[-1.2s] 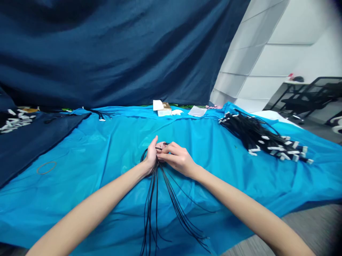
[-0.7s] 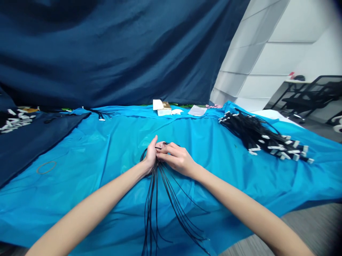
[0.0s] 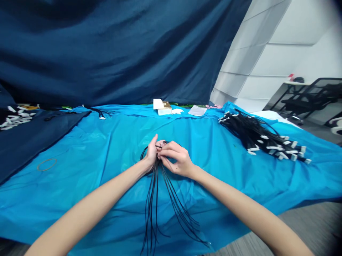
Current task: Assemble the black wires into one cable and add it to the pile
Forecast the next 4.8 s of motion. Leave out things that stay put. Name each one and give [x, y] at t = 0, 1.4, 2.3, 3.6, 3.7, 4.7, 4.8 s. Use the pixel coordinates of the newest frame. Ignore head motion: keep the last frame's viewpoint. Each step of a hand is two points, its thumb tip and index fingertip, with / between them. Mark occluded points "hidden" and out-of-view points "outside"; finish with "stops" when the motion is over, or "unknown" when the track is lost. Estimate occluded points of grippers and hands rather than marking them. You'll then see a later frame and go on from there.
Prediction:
right hand: [162, 159]/[158, 157] [168, 148]/[168, 151] [168, 148]/[169, 150] [168, 148]/[168, 148] [168, 148]/[168, 148] [167, 149]/[167, 150] [167, 148]/[165, 147]

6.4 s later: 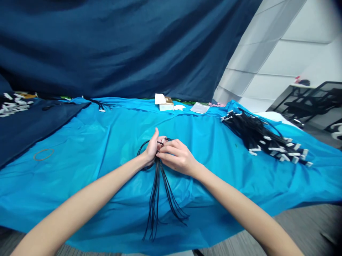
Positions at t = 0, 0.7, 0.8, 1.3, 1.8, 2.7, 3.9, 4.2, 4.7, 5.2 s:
left hand: [158, 127]/[163, 145] [155, 128]/[164, 145] [155, 128]/[164, 145] [151, 127]/[160, 144] [151, 129]/[159, 143] [157, 130]/[163, 146] [155, 127]/[162, 142] [157, 129]/[163, 143] stops
right hand: [161, 159]/[157, 158] [194, 125]/[189, 121] [203, 122]/[200, 114] [172, 143]/[173, 147] [172, 144]/[173, 149] [170, 145]/[168, 145] [161, 156]/[158, 155] [161, 155]/[158, 156] [161, 156]/[158, 155] [200, 123]/[196, 120]

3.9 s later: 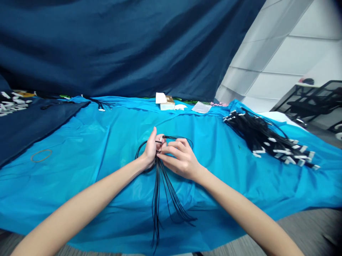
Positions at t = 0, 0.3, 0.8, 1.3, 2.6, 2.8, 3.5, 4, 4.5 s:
right hand: [162, 158]/[159, 156] [162, 157]/[159, 157] [162, 158]/[159, 156] [205, 124]/[200, 120] [173, 144]/[174, 145] [173, 145]/[173, 146] [165, 158]/[161, 158] [164, 159]/[161, 162] [185, 133]/[183, 132]

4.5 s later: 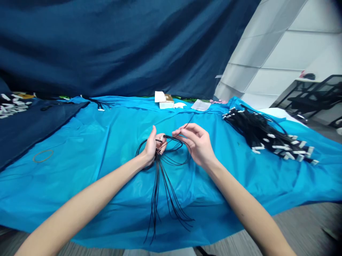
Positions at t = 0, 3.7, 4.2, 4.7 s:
right hand: [183, 131]/[181, 129] [170, 146]/[172, 150] [170, 146]/[172, 151] [170, 145]/[171, 148]

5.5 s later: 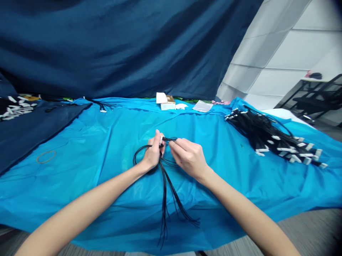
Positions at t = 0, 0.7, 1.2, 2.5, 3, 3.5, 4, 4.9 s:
left hand: [158, 131]/[164, 147] [151, 124]/[161, 140] [155, 127]/[165, 143] [157, 128]/[166, 144] [153, 127]/[163, 143] [151, 125]/[161, 141] stops
right hand: [172, 147]/[172, 150] [164, 162]/[161, 158] [164, 157]/[160, 156] [177, 142]/[171, 141] [180, 140]/[176, 138] [177, 143]/[176, 143] [176, 144]/[175, 144] [174, 144]/[173, 145]

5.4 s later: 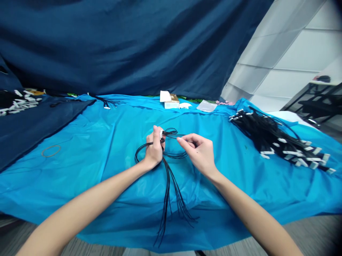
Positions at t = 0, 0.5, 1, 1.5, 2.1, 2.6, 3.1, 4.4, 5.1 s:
left hand: [155, 126]/[164, 139] [157, 125]/[166, 140] [161, 126]/[169, 144] [164, 127]/[170, 145] [164, 127]/[169, 146] [161, 125]/[169, 145] [162, 126]/[171, 145] [162, 124]/[169, 143] [161, 125]/[167, 143]
right hand: [179, 139]/[180, 144] [179, 139]/[180, 143] [175, 146]/[172, 142] [175, 144]/[174, 144] [177, 144]/[174, 143] [176, 144]/[175, 144] [177, 144]/[174, 144] [175, 146]/[171, 141] [167, 160]/[162, 158]

